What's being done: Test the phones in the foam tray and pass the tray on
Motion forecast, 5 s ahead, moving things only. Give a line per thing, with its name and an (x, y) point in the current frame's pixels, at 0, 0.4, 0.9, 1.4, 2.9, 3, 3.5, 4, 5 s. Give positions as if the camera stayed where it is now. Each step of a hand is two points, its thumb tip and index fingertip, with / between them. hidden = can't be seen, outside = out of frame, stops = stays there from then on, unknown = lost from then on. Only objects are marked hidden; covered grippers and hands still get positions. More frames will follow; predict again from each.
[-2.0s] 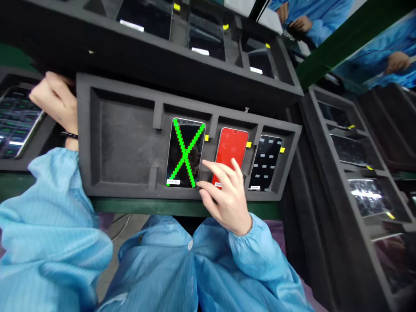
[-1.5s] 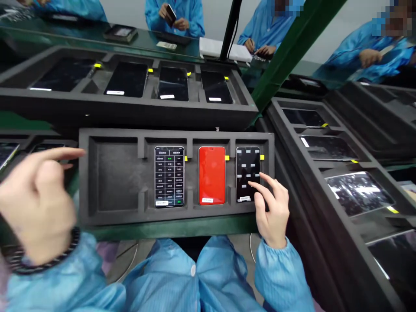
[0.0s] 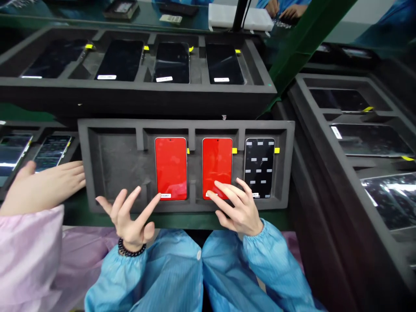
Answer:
smartphone with white label: (171, 168) (171, 168) (171, 168) (171, 168) (171, 168) (171, 168) (171, 168) (173, 170) (207, 234)
clear film with yellow tab: (171, 168) (171, 168) (171, 168) (171, 168) (171, 168) (171, 168) (171, 168) (173, 170) (209, 238)
left hand: (154, 226)/(158, 199) (159, 225)/(160, 199) (156, 229)/(150, 202) (158, 229)/(157, 201) (160, 227)/(162, 199) (159, 229)/(160, 201) (148, 219)/(150, 193) (157, 166)/(159, 161) (196, 229)/(200, 204)
right hand: (218, 207)/(207, 194) (215, 207)/(205, 194) (216, 207)/(207, 195) (216, 207)/(209, 194) (216, 209)/(207, 195) (216, 209)/(207, 194) (217, 208)/(208, 194) (218, 205)/(209, 189) (230, 229)/(231, 234)

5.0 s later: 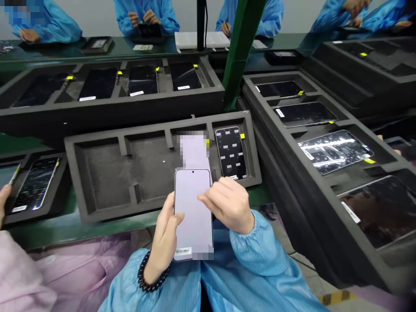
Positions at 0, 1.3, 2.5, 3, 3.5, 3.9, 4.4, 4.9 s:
smartphone with white label: (193, 213) (203, 228) (201, 223) (184, 207) (169, 193) (141, 159) (155, 169) (155, 169)
clear film with yellow tab: (193, 213) (188, 221) (170, 215) (173, 227) (165, 223) (141, 159) (155, 169) (155, 169)
left hand: (181, 209)/(184, 190) (193, 218)/(202, 196) (189, 213)/(199, 194) unknown
right hand: (202, 193)/(210, 204) (203, 166)/(190, 179) (202, 157)/(186, 173) outside/(154, 294) (171, 295)/(164, 281) (218, 176)/(212, 161) (227, 170)/(219, 162) (231, 169)/(222, 163)

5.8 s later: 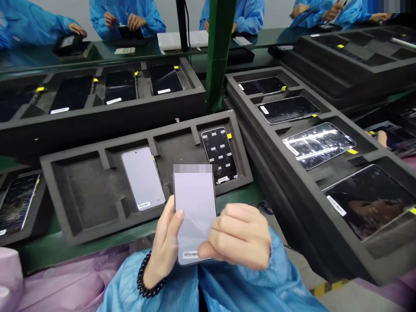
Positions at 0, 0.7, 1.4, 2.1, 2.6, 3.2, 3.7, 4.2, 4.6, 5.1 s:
smartphone with white label: (196, 214) (206, 224) (204, 231) (202, 228) (194, 211) (189, 204) (184, 170) (184, 166) stops
clear film with yellow tab: (194, 232) (200, 233) (169, 227) (181, 229) (193, 213) (177, 233) (184, 170) (184, 166) stops
left hand: (179, 208)/(177, 192) (195, 228)/(198, 204) (190, 226)/(201, 198) (187, 226)/(195, 196) (178, 214)/(181, 193) (170, 205)/(176, 188) (176, 171)/(177, 163) (134, 229)/(137, 209) (142, 234)/(140, 212) (143, 235)/(135, 214)
right hand: (197, 234)/(215, 239) (196, 223)/(210, 228) (204, 164)/(192, 187) (203, 177)/(194, 196) (200, 188)/(204, 197) (216, 277)/(202, 247) (231, 182)/(220, 178) (196, 203)/(186, 194) (186, 209)/(178, 195) (187, 209)/(179, 193)

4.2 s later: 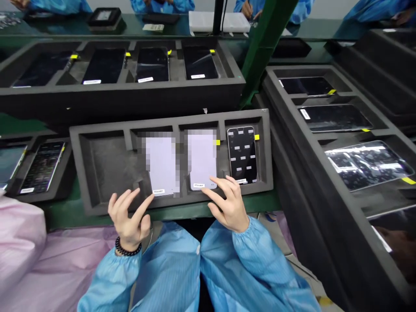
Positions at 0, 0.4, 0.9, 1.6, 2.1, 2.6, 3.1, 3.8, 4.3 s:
left hand: (148, 213)/(152, 195) (153, 219)/(153, 197) (154, 220)/(151, 200) (155, 220)/(152, 196) (155, 220)/(152, 198) (157, 220)/(154, 196) (158, 219)/(154, 195) (147, 221)/(148, 188) (162, 196)/(162, 171)
right hand: (212, 201)/(203, 190) (200, 204)/(193, 188) (200, 204)/(195, 187) (201, 203)/(195, 188) (202, 202)/(195, 187) (202, 200)/(195, 188) (202, 201)/(195, 188) (219, 195)/(209, 184) (206, 201)/(197, 189)

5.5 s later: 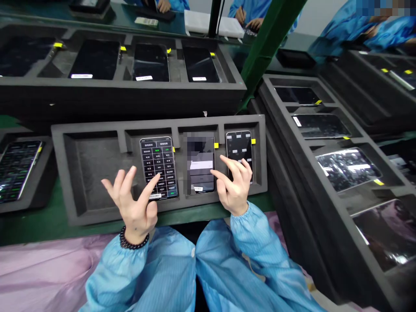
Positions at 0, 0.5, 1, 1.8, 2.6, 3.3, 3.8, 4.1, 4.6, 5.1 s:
left hand: (155, 204)/(158, 175) (157, 202)/(162, 176) (161, 195)/(167, 173) (159, 196)/(165, 173) (160, 196)/(165, 172) (162, 196)/(167, 171) (161, 195)/(166, 172) stops
right hand: (220, 178)/(210, 171) (226, 176)/(213, 172) (223, 177)/(213, 179) (223, 174)/(214, 173) (212, 176)/(210, 163) (207, 179)/(208, 159) (208, 176)/(207, 159) (210, 175)/(208, 158) (214, 168)/(209, 158) (211, 171)/(209, 160)

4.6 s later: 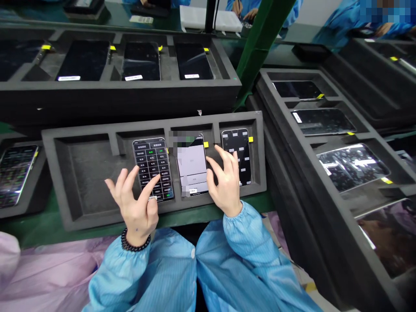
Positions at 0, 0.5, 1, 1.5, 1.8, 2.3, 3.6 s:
left hand: (154, 198)/(158, 175) (152, 199)/(157, 175) (151, 198)/(157, 175) (153, 197)/(158, 173) (160, 191)/(160, 168) (151, 195)/(150, 170) (145, 198)/(151, 173)
right hand: (210, 169)/(204, 159) (207, 172)/(204, 160) (209, 172)/(203, 160) (205, 174)/(202, 160) (206, 172)/(203, 159) (210, 166)/(205, 149) (197, 154)/(192, 145)

